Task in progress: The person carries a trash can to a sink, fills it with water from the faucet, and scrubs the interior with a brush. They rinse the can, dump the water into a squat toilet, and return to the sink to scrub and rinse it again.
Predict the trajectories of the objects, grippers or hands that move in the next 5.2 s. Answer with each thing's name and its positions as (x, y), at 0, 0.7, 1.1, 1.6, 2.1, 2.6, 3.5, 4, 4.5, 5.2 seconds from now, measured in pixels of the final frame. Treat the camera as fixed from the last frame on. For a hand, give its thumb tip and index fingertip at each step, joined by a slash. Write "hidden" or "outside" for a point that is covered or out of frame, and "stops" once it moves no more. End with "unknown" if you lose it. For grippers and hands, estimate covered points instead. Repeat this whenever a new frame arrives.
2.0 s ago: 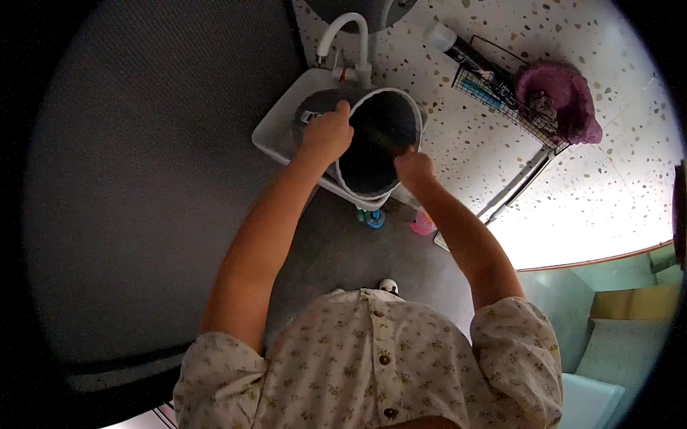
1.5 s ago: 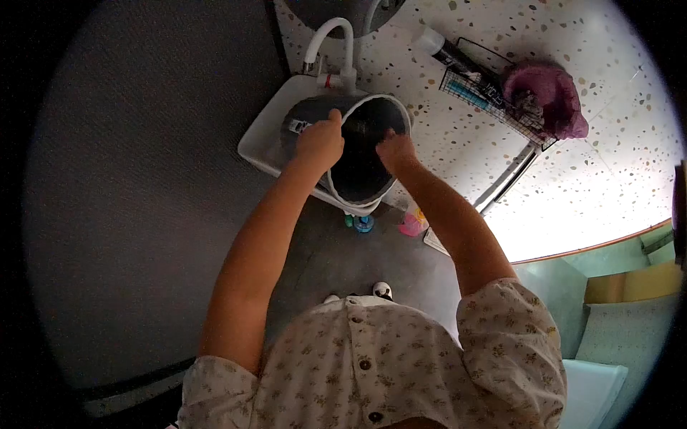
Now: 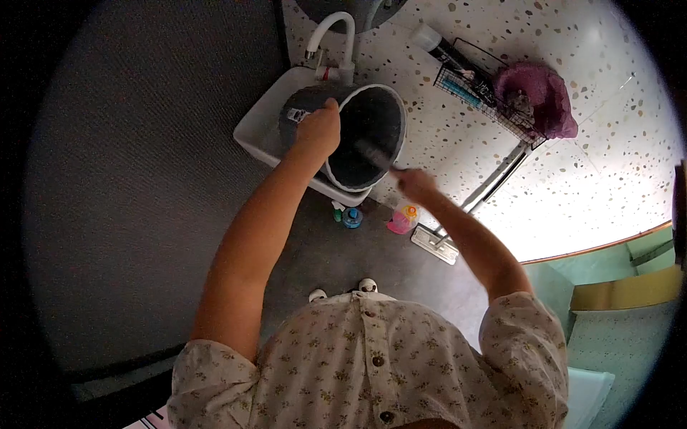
gray trash can with white rim: (349, 134) (343, 137) (339, 140) (347, 141) (353, 143) (359, 144) (355, 138) (354, 137) (348, 142) (348, 144)
long-handled scrub brush: (384, 163) (363, 185) (401, 152) (386, 188) (362, 210) (398, 187) (376, 201) (402, 189) (371, 208) (361, 216)
left hand: (330, 122)/(327, 110) (328, 123)/(323, 110) (324, 128)/(320, 114) (323, 133)/(320, 120) (321, 133)/(317, 119) (321, 138)/(315, 112) (343, 188)/(314, 184) (328, 180)/(318, 180) (324, 179)/(310, 169) (321, 180)/(306, 167)
right hand: (402, 181)/(391, 168) (380, 209)/(372, 195) (424, 182)/(417, 167) (406, 210)/(395, 197) (376, 243)/(371, 223) (415, 225)/(411, 202) (388, 240)/(385, 219) (421, 217)/(415, 201) (396, 244)/(388, 227) (367, 264)/(369, 238)

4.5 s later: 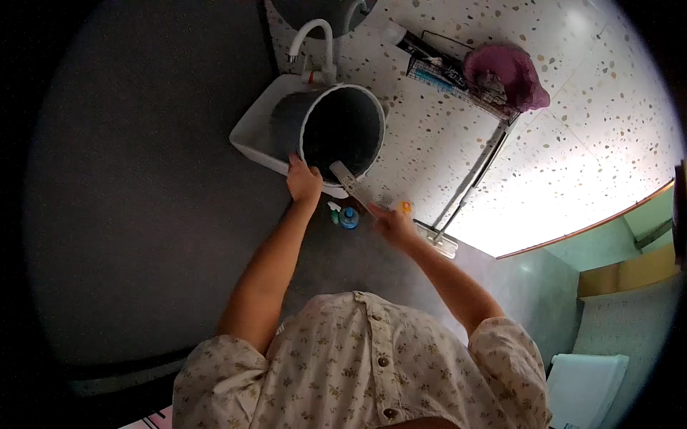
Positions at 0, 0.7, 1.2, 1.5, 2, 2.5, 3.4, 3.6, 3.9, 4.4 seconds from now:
long-handled scrub brush: (355, 190) (347, 198) (382, 153) (338, 180) (378, 174) (397, 144) (401, 120) (370, 86) (386, 86) (378, 175)
left hand: (311, 167)/(298, 158) (308, 168)/(294, 157) (301, 144)/(284, 130) (313, 173)/(297, 166) (308, 167)/(294, 159) (306, 161)/(296, 153) (306, 147)/(296, 134) stops
right hand: (382, 222)/(373, 207) (356, 244)/(356, 220) (397, 176)/(392, 161) (349, 206)/(347, 189) (393, 203)/(391, 187) (423, 167)/(411, 150) (435, 138)/(419, 123) (402, 92)/(386, 82) (410, 90)/(397, 83) (395, 202)/(391, 188)

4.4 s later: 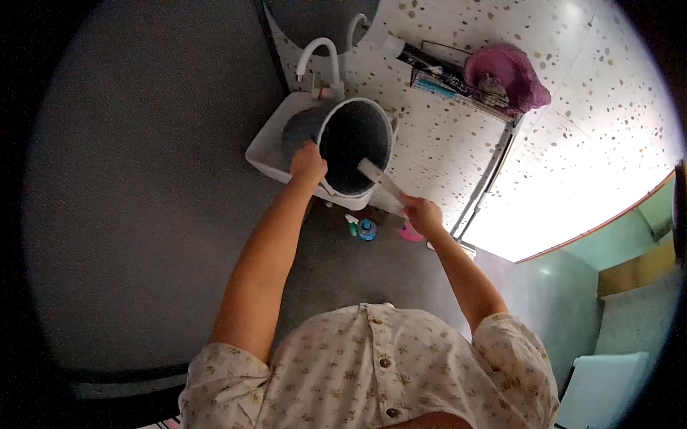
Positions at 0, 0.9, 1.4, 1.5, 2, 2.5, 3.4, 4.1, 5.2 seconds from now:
long-handled scrub brush: (389, 184) (359, 126) (369, 123) (371, 125) (389, 143) (388, 149) (398, 181) (370, 166) (370, 141)
right hand: (406, 210)/(402, 196) (358, 163)/(363, 144) (361, 151)/(369, 135) (364, 155)/(372, 141) (373, 160)/(381, 151) (375, 162)/(386, 152) (394, 200)/(402, 191) (383, 180)/(379, 166) (384, 153)/(388, 152)

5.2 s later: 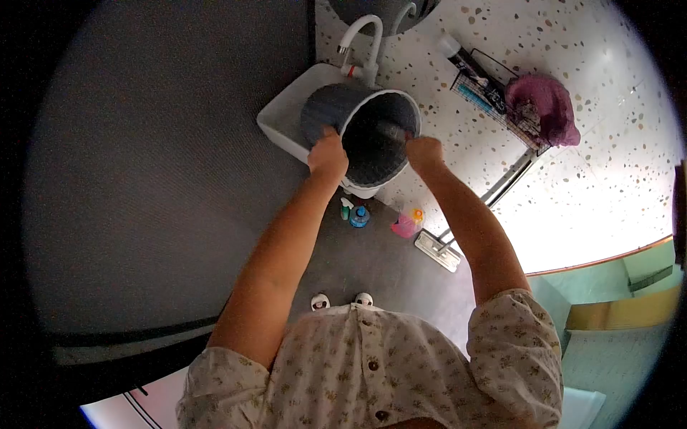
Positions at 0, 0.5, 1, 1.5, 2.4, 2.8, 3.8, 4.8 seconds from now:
long-handled scrub brush: (400, 135) (388, 139) hidden hidden (388, 158) (359, 148) hidden (350, 163)
right hand: (412, 150)/(416, 150) (393, 155)/(397, 153) (391, 150)/(395, 147) (393, 164)/(394, 161) (404, 171)/(404, 167) (368, 155)/(368, 149) (384, 150)/(381, 144) (356, 174)/(355, 172)

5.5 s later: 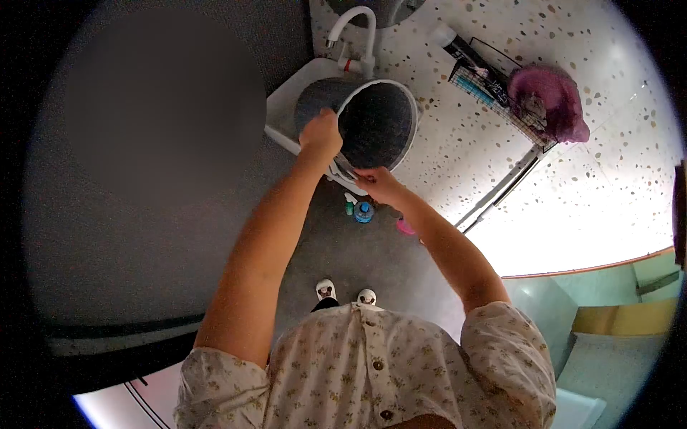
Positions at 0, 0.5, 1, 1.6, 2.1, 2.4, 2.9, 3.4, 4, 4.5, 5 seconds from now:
gray trash can with white rim: (360, 124) (350, 120) (359, 127) (351, 119) stops
long-handled scrub brush: (346, 174) (390, 161) (343, 160) hidden hidden hidden hidden (350, 160) (346, 169) (356, 165) (374, 158)
left hand: (331, 132)/(325, 119) (338, 130)/(312, 108) (319, 145)/(311, 148) (325, 120)/(320, 116) (325, 120)/(320, 115) (328, 117)/(322, 113) stops
right hand: (359, 181)/(355, 178) (396, 187)/(397, 169) (347, 176)/(343, 169) (338, 162)/(338, 159) (358, 158)/(358, 154) (358, 149)/(360, 148) (340, 162)/(336, 158) (359, 172)/(357, 168) (363, 184)/(356, 176) (369, 181)/(365, 175) (387, 179)/(383, 162)

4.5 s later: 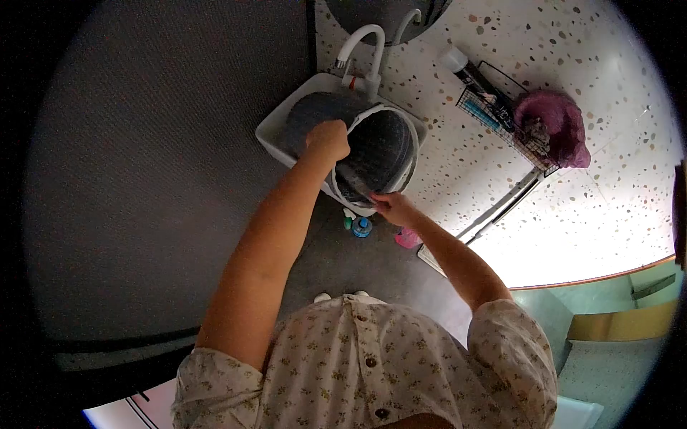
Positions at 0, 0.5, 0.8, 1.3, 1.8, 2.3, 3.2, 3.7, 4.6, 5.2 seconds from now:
gray trash can with white rim: (354, 145) (356, 146) (357, 142) (369, 158) (366, 150) (366, 151) (355, 142) (353, 142) (381, 154) (372, 155)
long-handled scrub brush: (362, 189) (380, 181) (360, 180) (372, 188) (353, 193) (399, 177) (355, 191) (389, 157) hidden hidden
left hand: (338, 145)/(335, 141) (338, 145)/(334, 140) (323, 107)/(322, 101) (358, 125)/(350, 103) (336, 188)/(320, 181) (340, 149)/(335, 134) (345, 137)/(339, 122) (343, 137)/(340, 123) (354, 129)/(351, 121) (349, 135)/(348, 129)
right hand: (375, 205)/(371, 198) (393, 203)/(389, 186) (375, 204)/(372, 187) (382, 211)/(379, 195) (367, 208)/(366, 203) (414, 197)/(411, 183) (368, 206)/(366, 198) (406, 175)/(402, 161) (373, 191)/(376, 182) (391, 162)/(390, 160)

